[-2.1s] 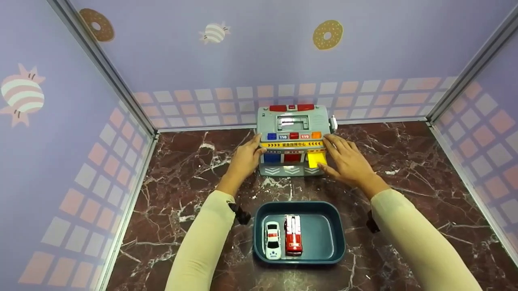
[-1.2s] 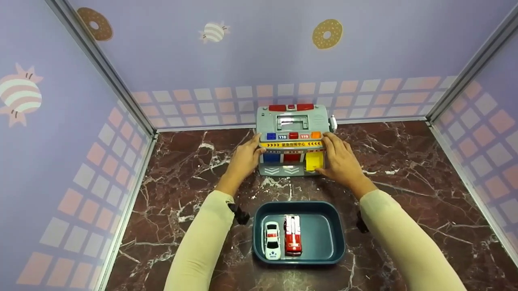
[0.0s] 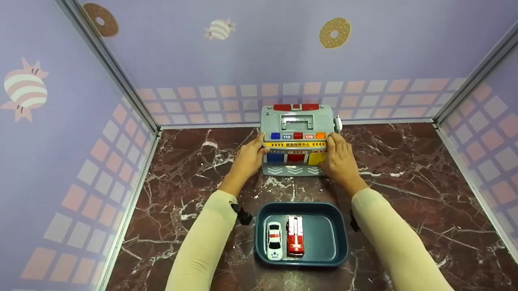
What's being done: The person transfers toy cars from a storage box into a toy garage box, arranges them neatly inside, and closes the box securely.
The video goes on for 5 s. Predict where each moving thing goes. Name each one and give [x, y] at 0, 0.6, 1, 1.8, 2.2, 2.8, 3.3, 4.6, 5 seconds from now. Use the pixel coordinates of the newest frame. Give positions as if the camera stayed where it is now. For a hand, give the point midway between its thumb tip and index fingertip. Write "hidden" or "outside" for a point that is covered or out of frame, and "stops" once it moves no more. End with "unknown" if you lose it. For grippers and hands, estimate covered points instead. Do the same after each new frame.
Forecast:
right hand: [322, 146] [322, 145] [321, 146] [320, 146] [319, 146] [320, 147] [322, 149] [295, 145] [294, 144]

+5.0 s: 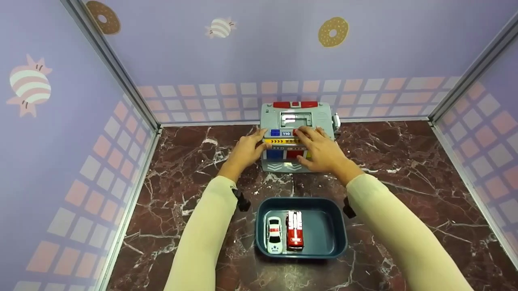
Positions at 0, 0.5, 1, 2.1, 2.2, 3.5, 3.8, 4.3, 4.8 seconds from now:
right hand: [294, 140] [293, 141] [294, 144] [302, 143] [302, 144] [306, 182] [303, 190] [300, 202] [296, 212]

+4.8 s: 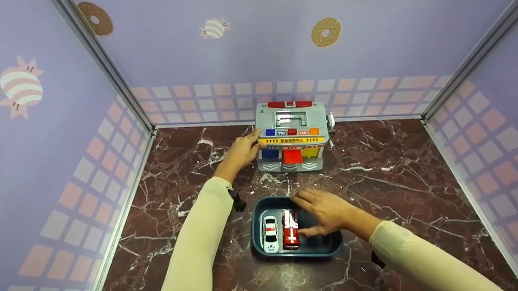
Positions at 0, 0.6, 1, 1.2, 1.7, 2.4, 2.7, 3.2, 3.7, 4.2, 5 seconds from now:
red toy fire truck: [290, 230] [290, 230] [290, 230] [289, 231] [289, 230] [293, 222] [296, 215] [299, 201] [302, 192] [308, 185] [317, 176]
right hand: [291, 211] [289, 221] [286, 224] [285, 225] [280, 230] [286, 222] [289, 216] [292, 203] [294, 193] [300, 187] [308, 173]

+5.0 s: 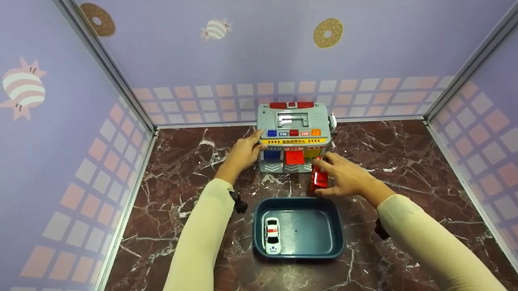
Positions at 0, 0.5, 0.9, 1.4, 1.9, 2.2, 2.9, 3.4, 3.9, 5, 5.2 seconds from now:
red toy fire truck: [319, 177] [313, 178] [309, 177] [302, 178] [297, 179] [296, 178] stops
right hand: [310, 174] [305, 175] [302, 176] [295, 178] [289, 178] [287, 177] [286, 175] [289, 175] stops

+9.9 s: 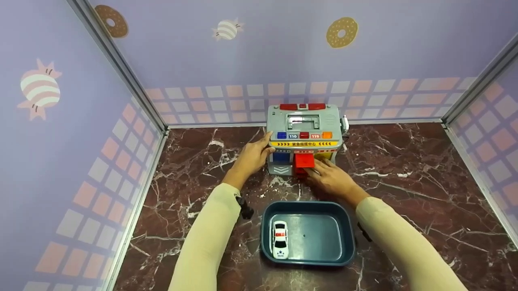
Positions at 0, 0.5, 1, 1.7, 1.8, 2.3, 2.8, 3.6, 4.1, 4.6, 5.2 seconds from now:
right hand: [303, 171] [301, 171] [302, 176] [305, 176] [306, 176] [305, 171] [312, 173] [309, 173] [315, 174] [313, 166] [307, 158]

